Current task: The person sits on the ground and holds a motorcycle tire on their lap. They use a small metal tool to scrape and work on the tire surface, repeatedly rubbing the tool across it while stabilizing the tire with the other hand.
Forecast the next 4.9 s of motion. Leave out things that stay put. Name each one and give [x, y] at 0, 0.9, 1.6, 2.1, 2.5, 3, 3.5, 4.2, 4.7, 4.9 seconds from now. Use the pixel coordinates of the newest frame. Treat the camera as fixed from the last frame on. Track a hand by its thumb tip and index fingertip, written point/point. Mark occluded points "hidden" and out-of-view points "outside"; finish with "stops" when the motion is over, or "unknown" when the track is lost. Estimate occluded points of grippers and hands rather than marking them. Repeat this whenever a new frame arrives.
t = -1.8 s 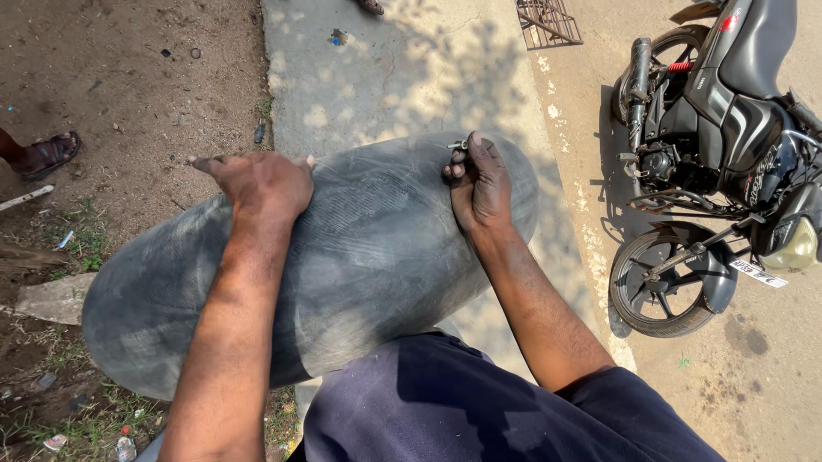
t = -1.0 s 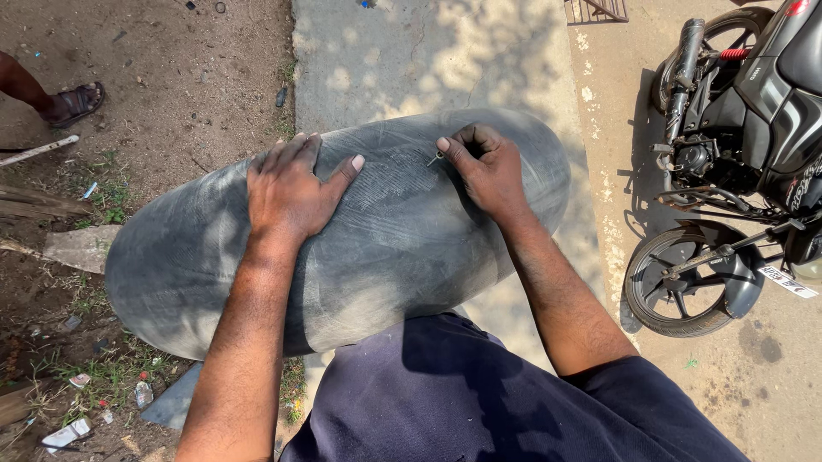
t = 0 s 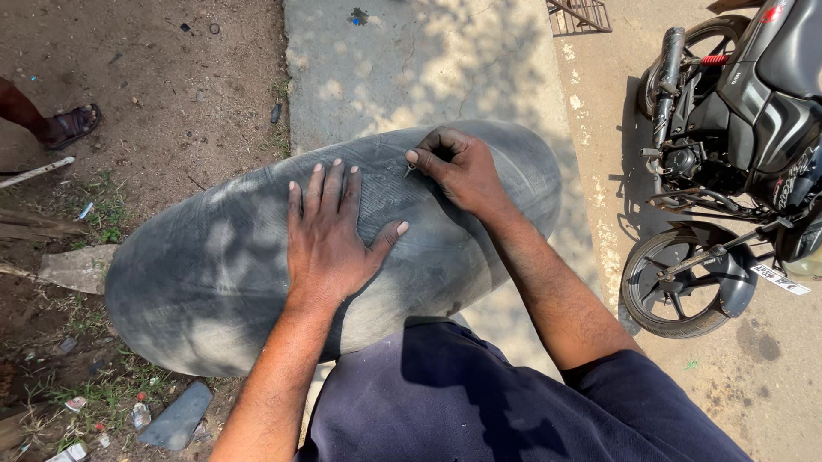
small pointed metal tool: [411, 168] [421, 154] [420, 151] [418, 149] [408, 161] [409, 158] [400, 160] [395, 151] [389, 157] [395, 152]
right hand: [408, 151]/[416, 154] [415, 140]/[427, 148] [416, 135]/[425, 144] [413, 133]/[424, 141] [407, 143]/[420, 148] [406, 139]/[418, 145] [395, 141]/[407, 145] [388, 135]/[401, 144] [385, 142]/[395, 146] [391, 140]/[402, 146]

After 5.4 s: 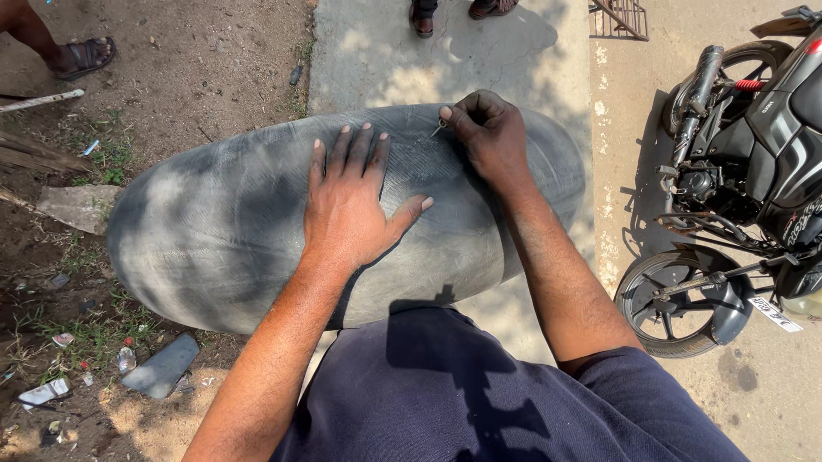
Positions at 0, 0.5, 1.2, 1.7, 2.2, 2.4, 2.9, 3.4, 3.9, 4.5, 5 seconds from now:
large gray inflated tire tube: [347, 218] [346, 217] [345, 213] [341, 207] [337, 208] [335, 204] [333, 200] [338, 189] [345, 167] [351, 160] [347, 160]
small pointed metal tool: [441, 126] [441, 135] [440, 146] [440, 131] [427, 145] [440, 133] [443, 133] [446, 135] [453, 141] stops
left hand: [427, 203]/[378, 135] [427, 206]/[376, 140] [424, 206]/[376, 138] [427, 190]/[374, 125] [418, 203]/[367, 135] [418, 201]/[369, 135] [422, 203]/[369, 139] [422, 202]/[367, 138] [422, 214]/[368, 146] [420, 216]/[367, 159] [418, 216]/[364, 161]
right hand: [439, 112]/[449, 124] [443, 118]/[451, 128] [448, 131]/[455, 136] [445, 119]/[453, 124] [433, 132]/[444, 136] [444, 119]/[456, 129] [449, 122]/[458, 127] [447, 122]/[458, 131] [458, 129]/[464, 139] [454, 140]/[462, 142] [456, 138]/[464, 134]

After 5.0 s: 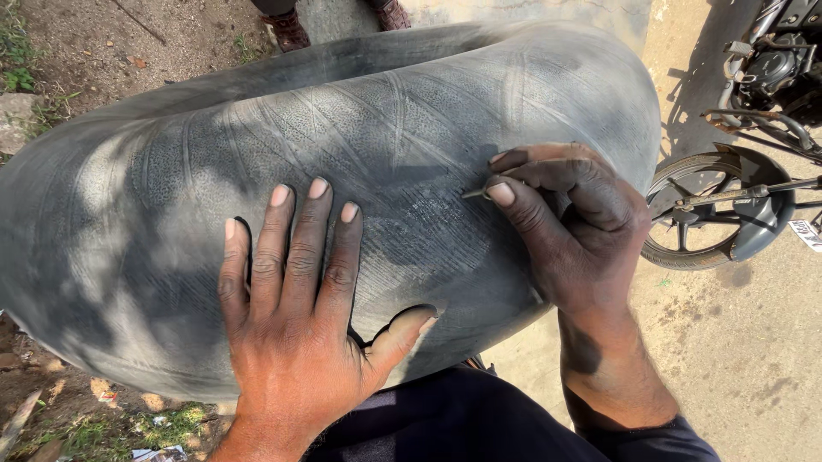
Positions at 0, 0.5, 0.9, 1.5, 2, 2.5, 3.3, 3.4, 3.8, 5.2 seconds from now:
large gray inflated tire tube: [321, 225] [318, 243] [319, 249] [333, 252] [317, 245] [295, 258] [289, 262] [288, 262] [296, 261] [286, 270]
small pointed metal tool: [482, 193] [478, 198] [522, 188] [544, 181] [494, 197] [480, 201] [482, 194] [460, 221] [470, 193] [435, 196]
left hand: [432, 311]/[348, 219] [423, 306]/[347, 208] [464, 323]/[433, 214] [411, 195]/[291, 112] [356, 243]/[260, 178] [355, 255]/[262, 189] [357, 251]/[254, 178] stops
right hand: [494, 190]/[507, 183] [487, 193]/[498, 196] [554, 186]/[552, 184] [582, 178]/[571, 183] [512, 189]/[519, 185] [489, 198]/[501, 190] [486, 191]/[494, 184] [471, 208]/[479, 202] [476, 188]/[484, 178] [440, 192]/[448, 187]

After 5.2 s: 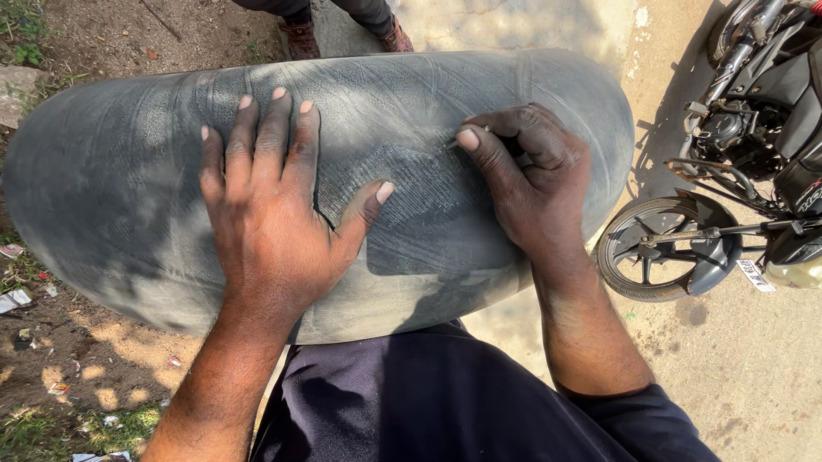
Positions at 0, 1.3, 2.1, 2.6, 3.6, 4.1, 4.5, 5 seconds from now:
large gray inflated tire tube: [319, 198] [310, 219] [308, 243] [348, 235] [401, 134] [370, 132] [364, 136] [362, 135]
small pointed metal tool: [456, 142] [465, 118] [530, 138] [578, 131] [550, 59] [514, 83] [513, 76] [521, 69]
left hand: [385, 189]/[303, 113] [391, 158]/[334, 93] [391, 240]/[322, 167] [413, 85]/[336, 22] [449, 142]/[390, 58] [410, 131]/[350, 42] stops
right hand: [461, 138]/[467, 136] [463, 109]/[466, 106] [548, 122]/[540, 120] [610, 125]/[590, 128] [566, 49]/[553, 44] [528, 69]/[522, 67] [528, 69]/[521, 64] [534, 57]/[522, 50]

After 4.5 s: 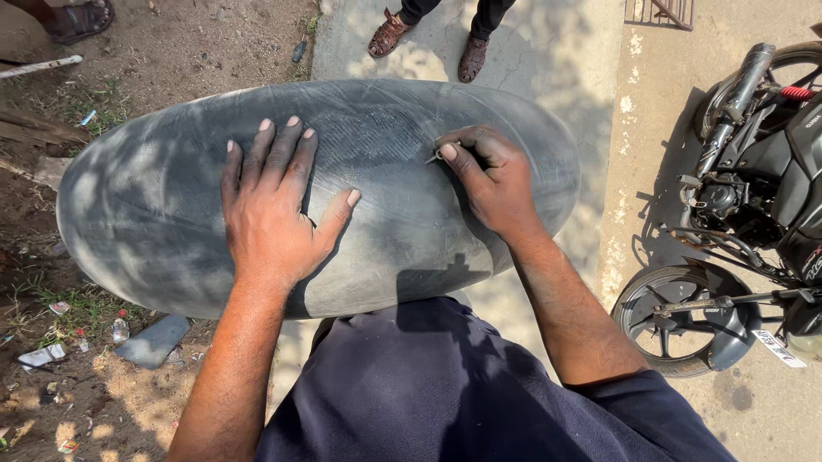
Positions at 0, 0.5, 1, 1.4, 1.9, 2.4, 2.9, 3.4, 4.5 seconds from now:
large gray inflated tire tube: [319, 199] [317, 199] [313, 198] [313, 197] [309, 200] [306, 197] [305, 198] [303, 199] [296, 199]
small pointed metal tool: [437, 155] [443, 150] [442, 147] [442, 141] [441, 146] [435, 136] [438, 147] [430, 139] [442, 137]
right hand: [446, 150]/[444, 147] [450, 142]/[444, 137] [448, 136]/[440, 132] [443, 133]/[433, 132] [439, 135]/[428, 130] [439, 129]/[430, 120] [432, 136]/[433, 135] [434, 126]/[439, 124] [443, 131]/[444, 127]

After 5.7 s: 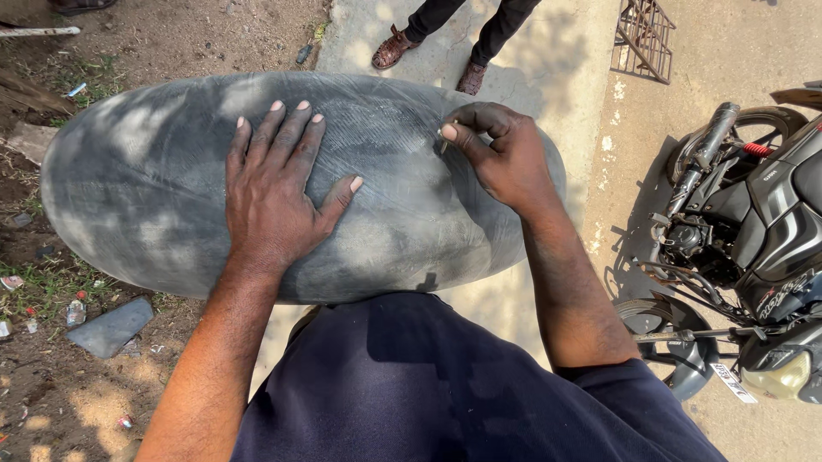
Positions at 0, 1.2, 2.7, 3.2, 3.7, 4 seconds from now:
large gray inflated tire tube: [304, 187] [317, 190] [343, 192] [350, 191] [354, 190] [345, 192]
small pointed metal tool: [444, 142] [483, 120] [474, 131] stops
left hand: [359, 181]/[316, 121] [445, 199]/[417, 114] [437, 218]/[423, 154] [441, 228]/[426, 157] [451, 236]/[425, 148] [446, 236]/[421, 165]
right hand: [442, 132]/[446, 128] [502, 112]/[493, 117] [488, 128]/[482, 126] stops

